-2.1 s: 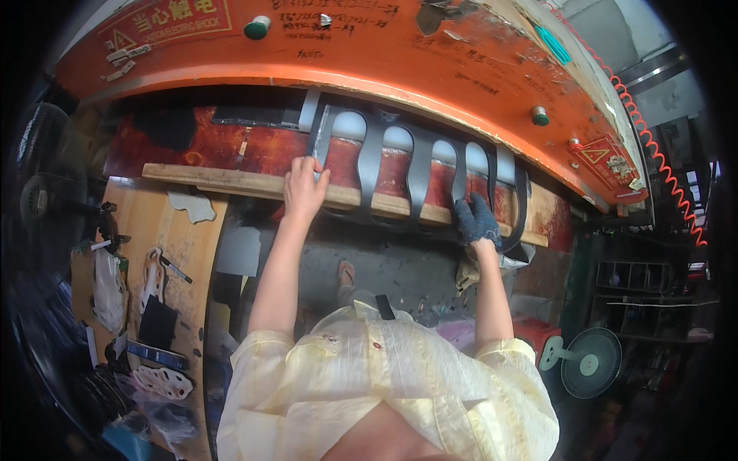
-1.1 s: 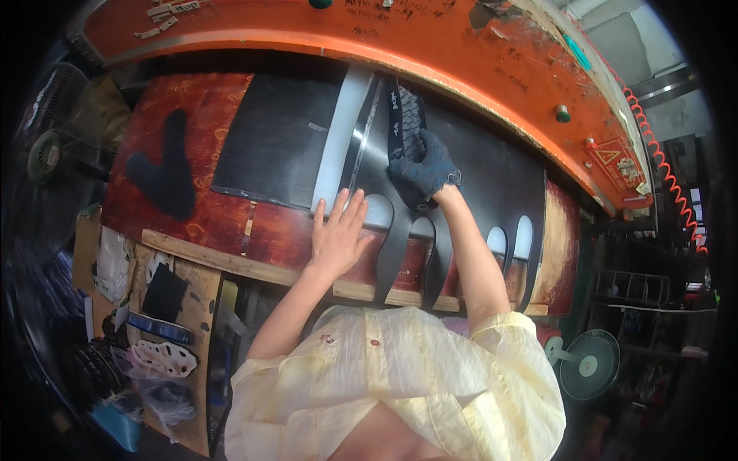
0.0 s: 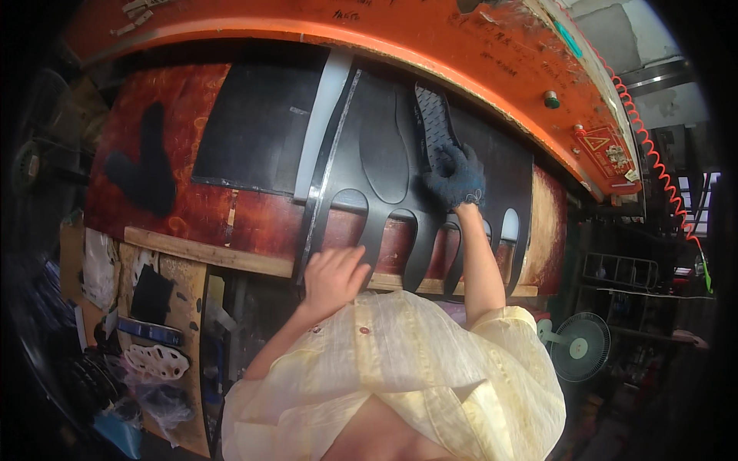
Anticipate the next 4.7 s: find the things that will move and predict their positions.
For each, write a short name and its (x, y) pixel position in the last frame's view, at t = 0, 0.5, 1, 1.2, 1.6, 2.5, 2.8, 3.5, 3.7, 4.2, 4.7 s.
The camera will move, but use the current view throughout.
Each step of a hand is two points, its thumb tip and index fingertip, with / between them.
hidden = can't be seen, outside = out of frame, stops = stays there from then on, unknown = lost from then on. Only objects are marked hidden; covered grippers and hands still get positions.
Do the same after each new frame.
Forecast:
sole-shaped cutting die: (437, 136) (438, 118) (446, 121) (446, 121) (446, 121) (446, 121) (446, 121) (411, 104) (408, 106) (455, 118) (449, 117)
black rubber sheet with cutouts: (424, 202) (425, 168) (423, 145) (416, 145) (405, 176) (418, 156) (427, 154) (414, 177) (417, 174) (405, 181) (406, 183)
red sliding press table: (329, 230) (332, 220) (346, 199) (362, 190) (376, 185) (354, 191) (348, 199) (350, 217) stops
left hand: (362, 266)/(358, 245) (370, 253)/(363, 224) (361, 222)/(358, 208) (358, 205)/(350, 198) (358, 198)/(351, 195) (360, 215)/(352, 203) (368, 231)/(359, 209) (340, 253)/(347, 243) (366, 200)/(370, 180) (393, 168)/(388, 135) (336, 245)/(331, 226)
right hand: (429, 175)/(446, 147) (427, 134)/(445, 108) (551, 141)/(533, 142) (546, 154)/(532, 152) (443, 225)/(456, 216) (449, 236)/(456, 230) (469, 208)/(483, 197) (407, 141)/(432, 112) (401, 147)/(427, 117) (462, 137)/(462, 116) (452, 155)/(468, 122)

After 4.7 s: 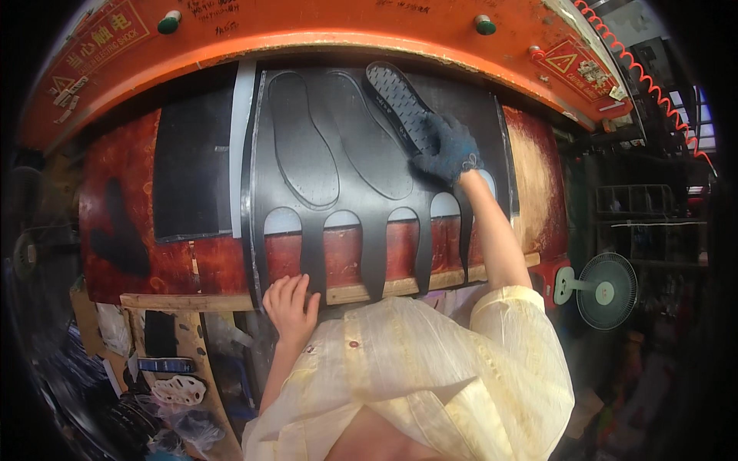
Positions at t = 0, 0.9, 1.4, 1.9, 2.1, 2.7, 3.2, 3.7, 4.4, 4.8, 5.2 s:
sole-shaped cutting die: (407, 115) (438, 138) (438, 138) (438, 138) (438, 138) (438, 138) (404, 112) (365, 130) (424, 116) (410, 121) (401, 118)
black rubber sheet with cutouts: (374, 207) (374, 197) (381, 230) (366, 224) (373, 213) (372, 192) (367, 194) (333, 216) (348, 201) (351, 195) (357, 199)
red sliding press table: (330, 256) (321, 233) (360, 224) (349, 210) (340, 209) (322, 225) (310, 244) (332, 255) stops
left hand: (318, 289)/(307, 274) (318, 259)/(306, 267) (305, 245)/(293, 256) (304, 242)/(291, 249) (305, 242)/(292, 249) (322, 255)/(295, 235) (326, 269)/(302, 249) (241, 277)/(219, 259) (366, 209)/(353, 171) (363, 208)/(350, 169) (352, 207)/(348, 183)
right hand: (418, 159)/(429, 116) (513, 144)/(499, 145) (451, 248)/(462, 240) (452, 236)/(459, 235) (451, 238)/(457, 235) (448, 246)/(462, 239) (415, 157)/(437, 108) (369, 173)/(386, 130) (440, 149)/(438, 114) (431, 166)/(433, 123) (425, 160)/(426, 116)

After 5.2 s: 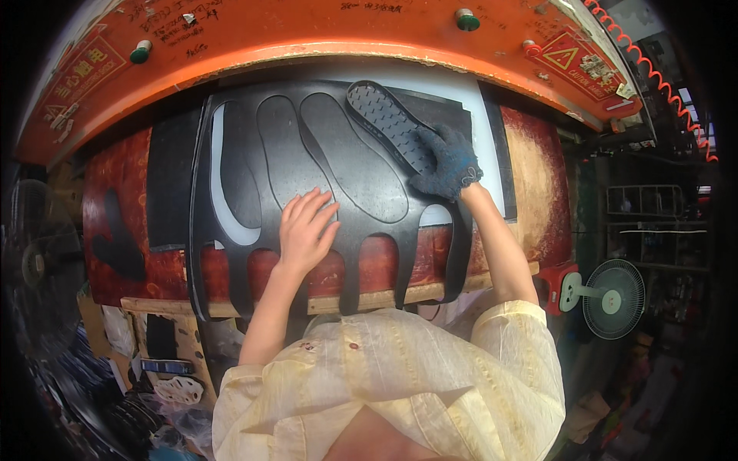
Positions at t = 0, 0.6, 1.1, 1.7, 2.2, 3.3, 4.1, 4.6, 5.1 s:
sole-shaped cutting die: (394, 130) (415, 135) (415, 135) (415, 135) (415, 135) (415, 135) (427, 238) (487, 299) (518, 305)
black rubber sheet with cutouts: (344, 219) (343, 220) (348, 218) (348, 186) (349, 198) (339, 208) (355, 288) (355, 288) (355, 297)
red sliding press table: (329, 273) (329, 273) (322, 262) (329, 215) (335, 178) (329, 218) (323, 305) (327, 274) (327, 274)
left hand: (337, 229)/(332, 205) (285, 289)/(270, 279) (295, 296)/(281, 292) (290, 281)/(273, 270) (279, 247)/(268, 232) (298, 313)/(284, 301) (316, 374)/(305, 372) (306, 383)/(294, 374) (311, 359)/(298, 351)
right hand: (418, 178)/(420, 129) (467, 191)/(473, 189) (456, 193)/(470, 183) (506, 188)/(495, 181) (390, 285)/(391, 283) (416, 322)/(419, 314) (425, 290)/(446, 242) (494, 314)/(489, 289) (502, 310)/(519, 296)

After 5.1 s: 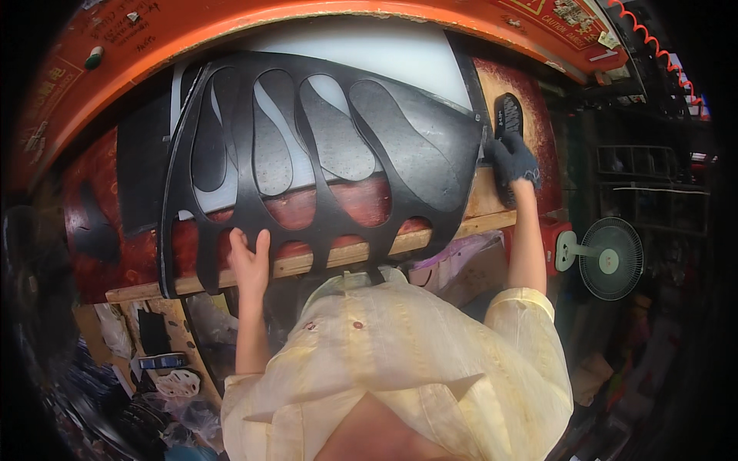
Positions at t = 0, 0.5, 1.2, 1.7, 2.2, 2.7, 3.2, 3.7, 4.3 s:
black rubber sheet with cutouts: (323, 190) (326, 179) (337, 158) (353, 166) (347, 155) (401, 224) (414, 263) (401, 298) (472, 295)
black rubber sole: (404, 141) (403, 148) (188, 116) (155, 171) stops
left hand: (259, 233)/(245, 229) (267, 261)/(252, 248) (317, 276)/(306, 263) (325, 292)/(319, 273) (302, 325)/(300, 298) (372, 306)/(388, 289) (406, 297)/(408, 308) (441, 343)/(434, 345) (470, 354)/(482, 346)
right hand: (491, 148)/(506, 135) (433, 194)/(454, 176) (246, 138)/(238, 122) (318, 200)/(321, 194) (341, 302)/(328, 290) (425, 283)/(433, 271) (423, 314)/(447, 310) (440, 345)/(446, 342) (533, 339)/(532, 337)

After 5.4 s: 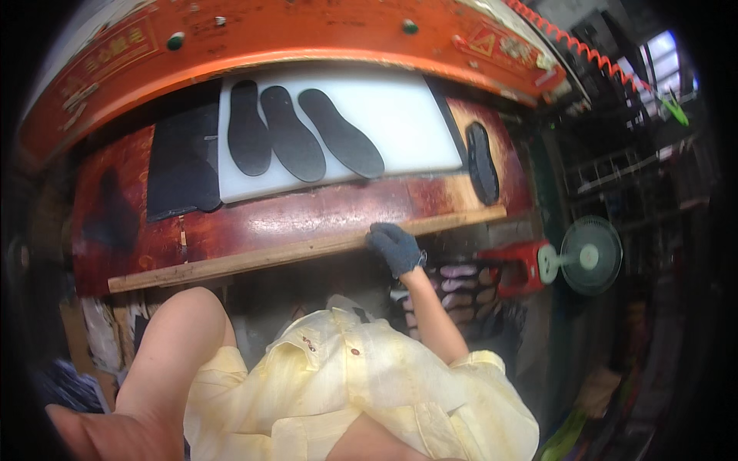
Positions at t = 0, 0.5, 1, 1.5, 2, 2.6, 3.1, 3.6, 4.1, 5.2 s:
red sliding press table: (311, 219) (273, 234) (273, 234) (273, 234) (273, 234) (273, 234) hidden hidden hidden hidden
black rubber sole: (341, 134) (341, 134) (332, 133) (210, 156) hidden hidden hidden hidden hidden hidden
right hand: (373, 238)/(372, 230) (387, 206)/(383, 199) (342, 155)/(353, 138) (217, 169)/(220, 153) (286, 222)/(290, 211) (403, 419)/(403, 417) (392, 460)/(388, 459) outside outside outside

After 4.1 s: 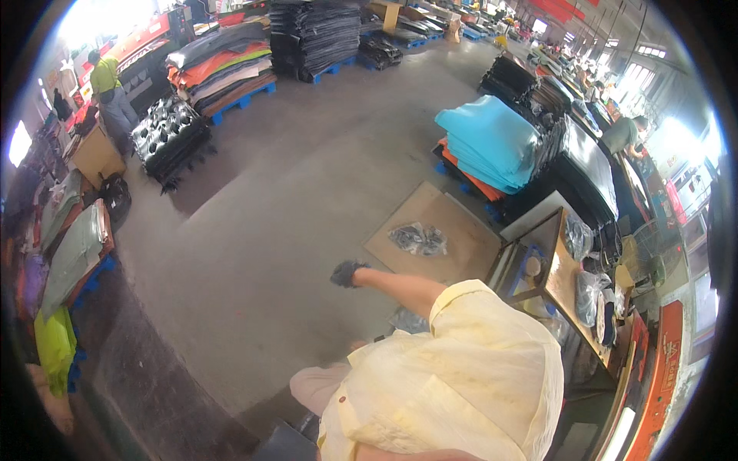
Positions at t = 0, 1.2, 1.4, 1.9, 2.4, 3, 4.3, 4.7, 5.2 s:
left hand: (315, 436)/(314, 436) (173, 391)/(180, 389) (148, 409)/(155, 410) outside unknown
right hand: (342, 284)/(336, 282) (115, 290)/(116, 288) (109, 336)/(111, 335) (107, 389)/(109, 386) unknown

